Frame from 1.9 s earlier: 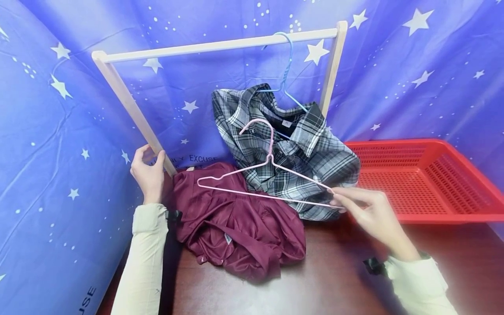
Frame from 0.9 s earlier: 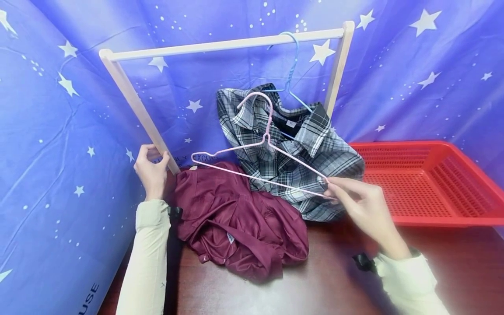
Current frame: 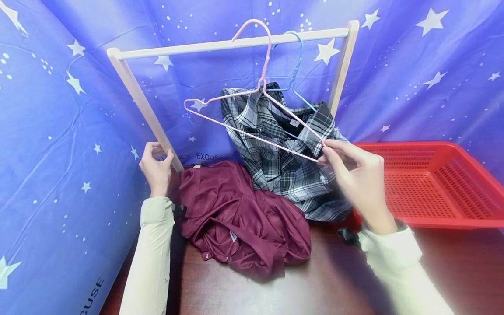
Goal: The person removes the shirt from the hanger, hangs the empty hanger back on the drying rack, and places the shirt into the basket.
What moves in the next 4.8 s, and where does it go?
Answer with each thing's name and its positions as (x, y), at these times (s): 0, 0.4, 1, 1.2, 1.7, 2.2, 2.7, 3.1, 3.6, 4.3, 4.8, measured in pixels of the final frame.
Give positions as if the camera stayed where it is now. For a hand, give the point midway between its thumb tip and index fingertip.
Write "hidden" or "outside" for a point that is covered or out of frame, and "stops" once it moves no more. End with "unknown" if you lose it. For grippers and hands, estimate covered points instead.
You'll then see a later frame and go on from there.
pink wire hanger: (257, 112) (251, 99) (241, 109) (239, 114) stops
maroon shirt: (241, 220) (241, 220) (241, 220) (241, 220) (241, 220) (241, 220) (241, 220) (241, 220) (239, 221) (227, 224) (224, 226)
right hand: (331, 146) (320, 133) (305, 135) (302, 139) (299, 144) (295, 154) (294, 175) (290, 190) (276, 216) (261, 234) (257, 229)

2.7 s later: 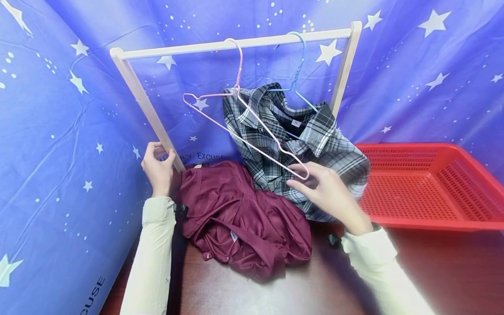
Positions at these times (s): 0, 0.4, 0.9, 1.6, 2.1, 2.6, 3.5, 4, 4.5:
maroon shirt: (242, 220) (242, 220) (240, 221) (228, 223) (225, 225) (221, 219) (215, 217) stops
right hand: (296, 176) (291, 191) (277, 216) (262, 234) (258, 229) (238, 200) (214, 194) (210, 200) (210, 215)

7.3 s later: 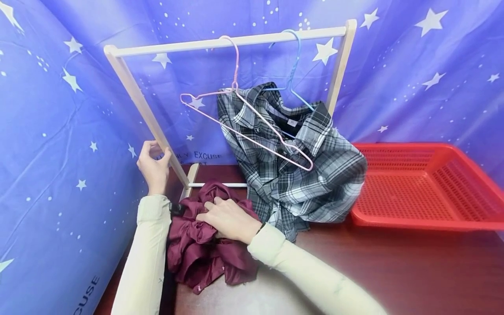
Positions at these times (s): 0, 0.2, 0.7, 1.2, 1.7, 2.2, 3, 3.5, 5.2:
maroon shirt: (212, 237) (214, 233) (222, 226) (231, 220) (244, 220) (266, 220) (294, 222) (326, 216) hidden
right hand: (212, 229) (214, 226) (224, 219) (235, 212) (249, 212) (270, 212) (309, 208) (350, 205) unknown

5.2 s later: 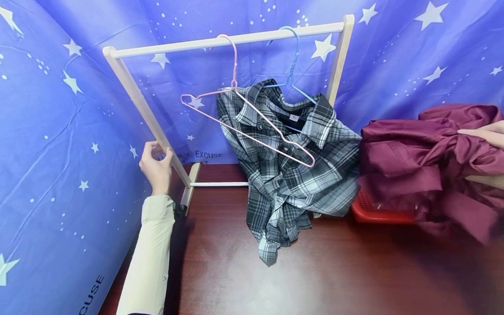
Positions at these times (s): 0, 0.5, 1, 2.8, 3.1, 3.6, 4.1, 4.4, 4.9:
maroon shirt: hidden hidden (432, 156) (408, 181) (408, 182) (428, 172) stops

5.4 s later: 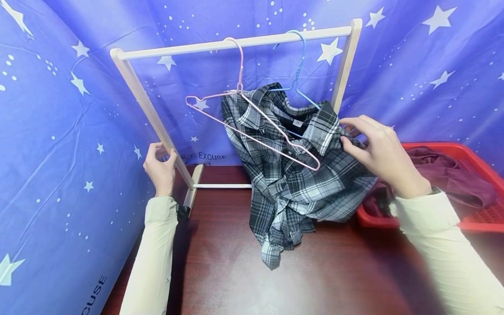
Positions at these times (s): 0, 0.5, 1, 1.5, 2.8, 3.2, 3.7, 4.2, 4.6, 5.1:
black and white plaid shirt: (295, 163) (295, 163) (294, 162) (297, 159) (297, 159) (297, 163) (295, 173) (292, 181) (288, 188) (285, 195)
blue wire hanger: (295, 96) (295, 96) (295, 94) (301, 89) (303, 91) (302, 96) (299, 109) (294, 121) (286, 132) (278, 149)
right hand: (350, 130) (351, 129) (353, 124) (362, 121) (363, 121) (361, 125) (354, 135) (346, 146) (340, 154) (329, 169)

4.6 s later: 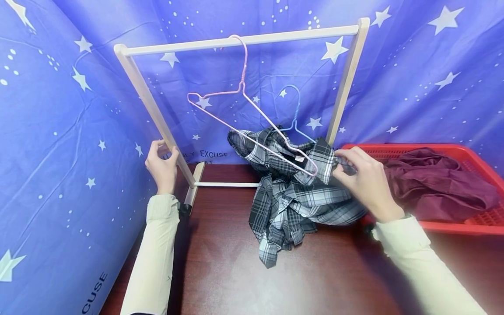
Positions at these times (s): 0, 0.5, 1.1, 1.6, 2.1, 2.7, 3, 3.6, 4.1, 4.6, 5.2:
black and white plaid shirt: (293, 190) (290, 196) (286, 198) (284, 200) (283, 200) (282, 199) (281, 201) (280, 205) (279, 206) stops
blue wire hanger: (293, 135) (284, 151) (277, 159) (274, 165) (272, 168) (271, 169) (270, 172) (266, 174) (265, 173) (261, 175) (260, 176)
left hand: (176, 145) (176, 144) (176, 145) (176, 144) (177, 161) (243, 170) (246, 173) (245, 174) (250, 171) (254, 169) (261, 175)
right hand: (347, 159) (335, 173) (326, 185) (323, 189) (321, 191) (320, 192) (319, 193) (316, 192) (315, 192) (312, 194) (310, 196)

